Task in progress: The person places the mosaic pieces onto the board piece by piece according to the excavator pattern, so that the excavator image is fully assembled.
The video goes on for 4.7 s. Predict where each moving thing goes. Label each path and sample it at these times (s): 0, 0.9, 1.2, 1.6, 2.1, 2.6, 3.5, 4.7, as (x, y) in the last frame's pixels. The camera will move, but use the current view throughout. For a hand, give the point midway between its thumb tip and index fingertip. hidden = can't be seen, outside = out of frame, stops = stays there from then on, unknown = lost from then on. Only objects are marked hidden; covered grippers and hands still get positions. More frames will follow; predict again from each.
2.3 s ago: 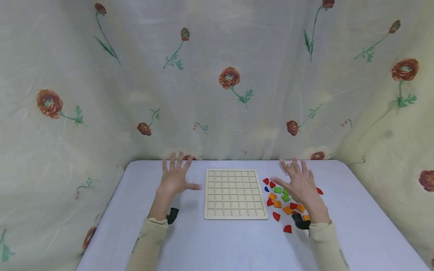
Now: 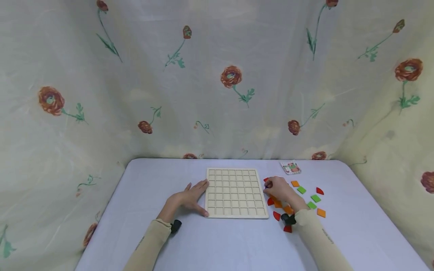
blue mosaic piece: (267, 187) (256, 181) stops
orange square tile: (278, 204) (278, 204) (278, 204) (278, 204) (278, 204) (278, 204) (277, 202) (257, 190)
right hand: (265, 185) (256, 180) (255, 180) (256, 180) (261, 180) (277, 195) (276, 198) (259, 186)

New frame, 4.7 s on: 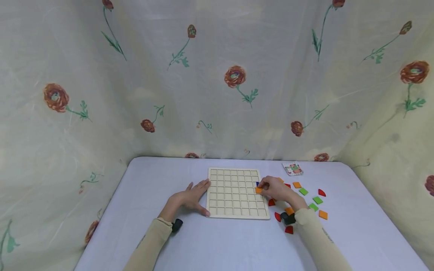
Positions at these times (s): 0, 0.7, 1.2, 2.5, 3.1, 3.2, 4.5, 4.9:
green square tile: hidden hidden hidden (298, 197) (273, 188) (269, 188) (250, 184) (250, 184)
right hand: (261, 187) (260, 187) (267, 185) (298, 195) (273, 186) (270, 185) (252, 181) (255, 181)

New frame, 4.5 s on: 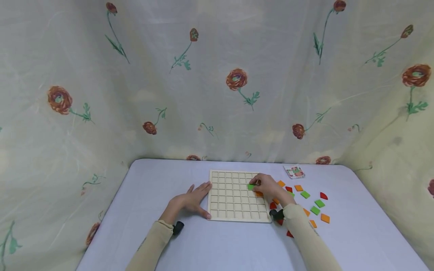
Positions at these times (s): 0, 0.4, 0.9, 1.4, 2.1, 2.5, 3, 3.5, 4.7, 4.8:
green square tile: (292, 195) (292, 195) (291, 195) (291, 195) (288, 193) (271, 190) (252, 191) stops
right hand: (253, 183) (256, 183) (281, 189) (292, 191) (287, 190) (271, 187) (254, 188) (254, 189) (301, 189) (304, 190)

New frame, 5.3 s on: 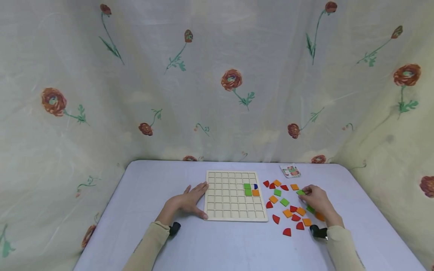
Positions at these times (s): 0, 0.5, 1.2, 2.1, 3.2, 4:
green square tile: (300, 193) (295, 192) (260, 190) (241, 192) stops
right hand: (300, 191) (294, 189) (261, 187) (243, 188) (300, 195) (312, 199)

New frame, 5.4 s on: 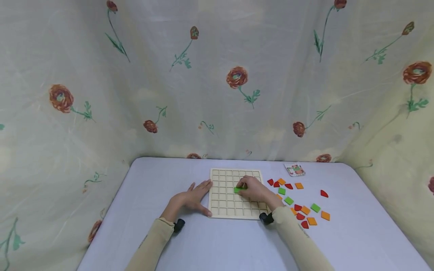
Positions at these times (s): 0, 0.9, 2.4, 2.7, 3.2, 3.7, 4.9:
green square tile: (289, 200) hidden (246, 186) (238, 185) stops
right hand: (241, 187) (273, 192) (249, 184) (241, 182) (241, 181) (240, 181) (273, 182)

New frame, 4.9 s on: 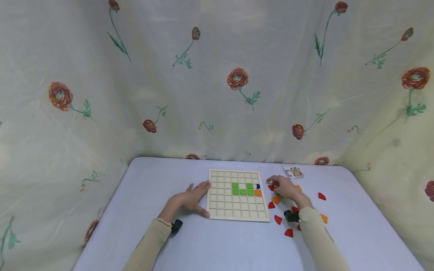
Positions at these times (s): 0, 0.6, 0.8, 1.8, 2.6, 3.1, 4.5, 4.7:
red quarter-circle tile: (271, 187) (271, 188) (263, 184) (242, 185) stops
red quarter-circle tile: (287, 188) (287, 188) (287, 188) (287, 188) (287, 188) (287, 187) (275, 189) (259, 193)
right hand: (271, 183) (272, 185) (264, 182) (245, 182) (270, 180) (287, 184) (276, 187) (263, 189)

